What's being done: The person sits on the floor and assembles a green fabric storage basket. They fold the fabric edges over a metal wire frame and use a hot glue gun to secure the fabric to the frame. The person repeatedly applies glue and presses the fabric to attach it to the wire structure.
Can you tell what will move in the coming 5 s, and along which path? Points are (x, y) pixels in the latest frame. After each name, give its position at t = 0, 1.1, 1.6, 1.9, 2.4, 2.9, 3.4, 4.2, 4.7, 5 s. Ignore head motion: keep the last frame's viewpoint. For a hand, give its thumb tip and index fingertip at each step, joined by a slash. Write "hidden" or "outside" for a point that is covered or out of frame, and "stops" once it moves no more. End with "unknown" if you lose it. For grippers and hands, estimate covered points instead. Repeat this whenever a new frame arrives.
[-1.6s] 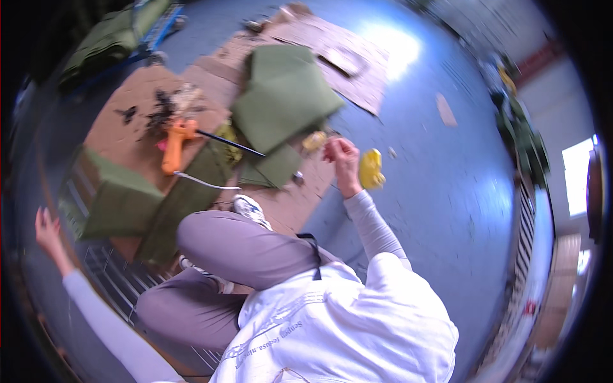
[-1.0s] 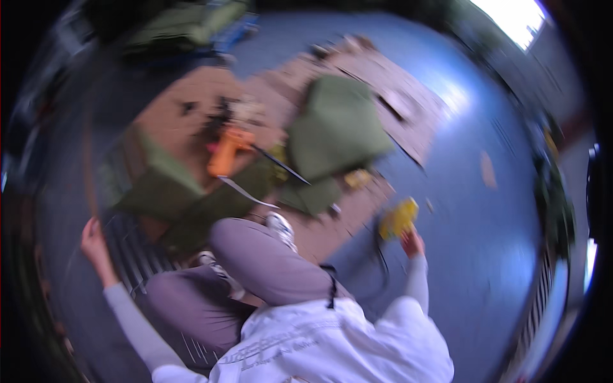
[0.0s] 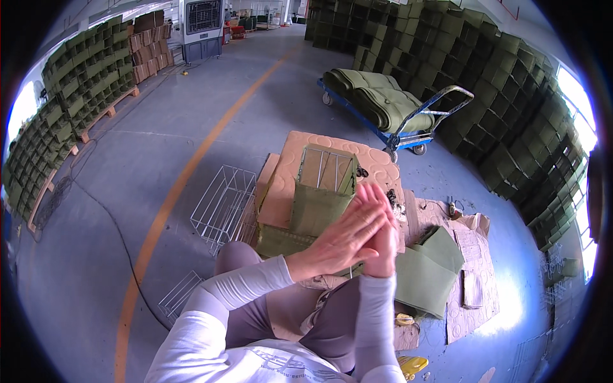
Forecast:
left hand: (377, 255)/(384, 212) (373, 227)/(374, 189) (346, 238)/(346, 194) (342, 278)/(347, 224) (339, 289)/(347, 223) (343, 296)/(352, 240) (309, 228)/(314, 217) (308, 202)/(315, 192) (310, 198)/(317, 189) (312, 195)/(317, 190)
right hand: (382, 204)/(374, 183) (378, 222)/(366, 196) (356, 237)/(341, 214) (379, 229)/(354, 189) (382, 242)/(356, 189) (384, 256)/(365, 206) (326, 240)/(325, 228) (329, 211)/(328, 193) (328, 204)/(327, 191) (328, 199)/(326, 192)

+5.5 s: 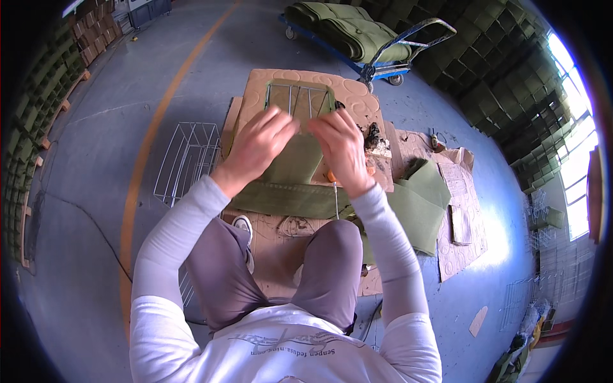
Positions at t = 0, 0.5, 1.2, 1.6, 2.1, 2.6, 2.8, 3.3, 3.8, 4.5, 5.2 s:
left hand: (288, 134)/(291, 131) (275, 146)/(283, 133) (281, 127)/(285, 116) (299, 148)/(307, 135) (301, 147)/(308, 137) (316, 149)/(323, 138) (316, 150)/(319, 142) (284, 125)/(292, 122) (299, 140)/(296, 130) (283, 138)/(281, 118) (287, 129)/(281, 124)
right hand: (314, 133)/(310, 125) (305, 152)/(301, 131) (305, 130)/(302, 124) (339, 158)/(336, 144) (328, 150)/(323, 140) (350, 152)/(349, 142) (345, 159)/(344, 148) (348, 166)/(347, 156) (322, 134)/(318, 122) (305, 138)/(305, 124) (304, 124)/(308, 120)

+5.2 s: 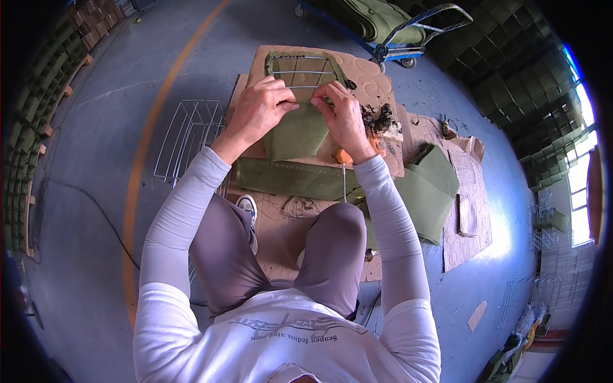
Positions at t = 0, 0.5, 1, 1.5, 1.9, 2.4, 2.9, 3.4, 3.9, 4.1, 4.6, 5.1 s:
left hand: (296, 107)/(289, 101) (289, 102)/(282, 99) (284, 91)/(279, 92) (280, 100)/(288, 88) (274, 104)/(294, 93) (269, 102)/(279, 98) (266, 117)/(270, 107) (277, 114)/(280, 107) (283, 109)/(281, 107) (292, 114)/(291, 108) (293, 107)/(291, 102) (292, 110)/(289, 108)
right hand: (314, 101)/(318, 98) (307, 99)/(310, 94) (307, 114)/(302, 100) (307, 116)/(303, 106) (304, 115)/(301, 106) (304, 118)/(300, 108) (308, 119)/(301, 106) (303, 113)/(302, 108) (319, 125)/(315, 106) (317, 122)/(311, 104) (334, 89)/(326, 80) (313, 121)/(306, 100)

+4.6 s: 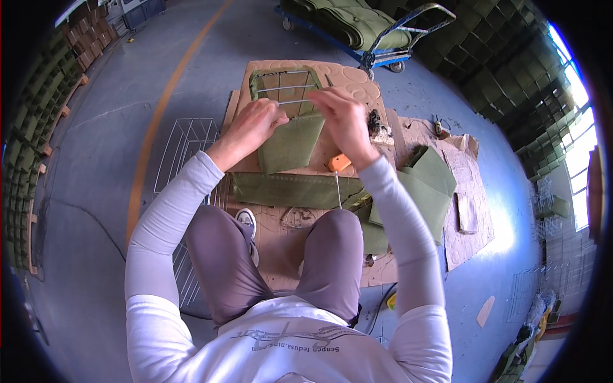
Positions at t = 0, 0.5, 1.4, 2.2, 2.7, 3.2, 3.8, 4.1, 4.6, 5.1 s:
green fabric basket with wire frame: (287, 118) (290, 118) (292, 107) (295, 107) (309, 110) stops
left hand: (282, 120)/(280, 116) (281, 124)/(278, 122) (302, 110)/(299, 107) (277, 113)/(280, 105) (298, 108)/(301, 83) (310, 123)/(308, 111) (303, 111)/(303, 108) (311, 110)/(311, 105) (308, 110)/(307, 106) (306, 111)/(309, 106)
right hand: (318, 101)/(310, 93) (301, 133)/(294, 114) (321, 117)/(317, 112) (310, 119)/(303, 103) (349, 113)/(340, 102) (326, 94)/(326, 88) (330, 107)/(324, 97) (318, 126)/(319, 113) (313, 122)/(313, 112) (311, 122)/(311, 113)

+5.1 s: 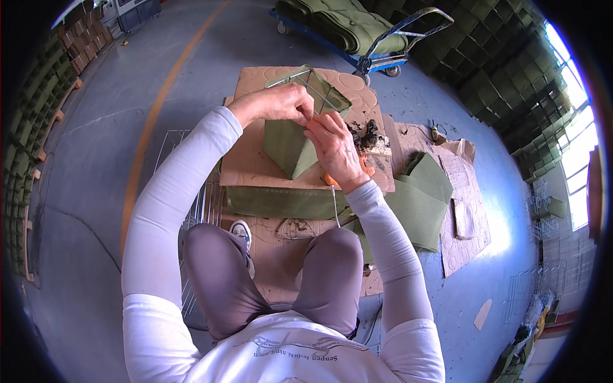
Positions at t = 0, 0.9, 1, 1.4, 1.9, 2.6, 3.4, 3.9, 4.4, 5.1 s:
green fabric basket with wire frame: (302, 121) (304, 121) (302, 123) (300, 126) (300, 123) (299, 126) (302, 127) (298, 138) (295, 130) (299, 146)
left hand: (301, 125)/(305, 119) (315, 136)/(314, 130) (322, 140)/(319, 134) (320, 138)/(320, 134) (290, 140)/(300, 132) (309, 132)/(309, 128) (307, 134)/(305, 129) (286, 99)/(286, 85) (282, 109)/(288, 93) (307, 160)/(315, 143)
right hand: (307, 137)/(307, 128) (320, 137)/(321, 131) (327, 141)/(328, 134) (325, 142)/(327, 131) (319, 142)/(321, 137) (319, 144)/(320, 127) (322, 145)/(319, 139) (341, 173)/(349, 148) (331, 150)/(332, 145) (314, 179)/(314, 194)

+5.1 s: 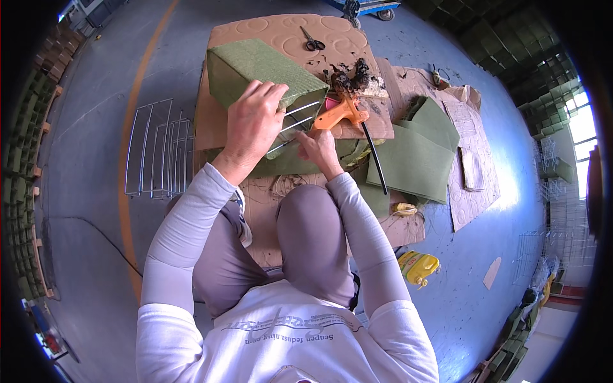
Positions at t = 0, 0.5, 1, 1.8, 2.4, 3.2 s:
green fabric basket with wire frame: (266, 94) (267, 94) (271, 94) (265, 90) (257, 90) (255, 88)
orange hot glue gun: (343, 111) (343, 111) (343, 111) (344, 109) (355, 110) (348, 103)
left hand: (279, 108)/(285, 88) (283, 113)/(289, 94) (276, 107)/(283, 88) (277, 99)/(279, 79) (270, 94)/(269, 76) (267, 93)/(267, 75)
right hand: (299, 129)/(301, 146) (323, 138)/(316, 141) (341, 155)/(347, 149) (318, 121)/(332, 108) (341, 110)/(367, 116) (341, 109)/(341, 110)

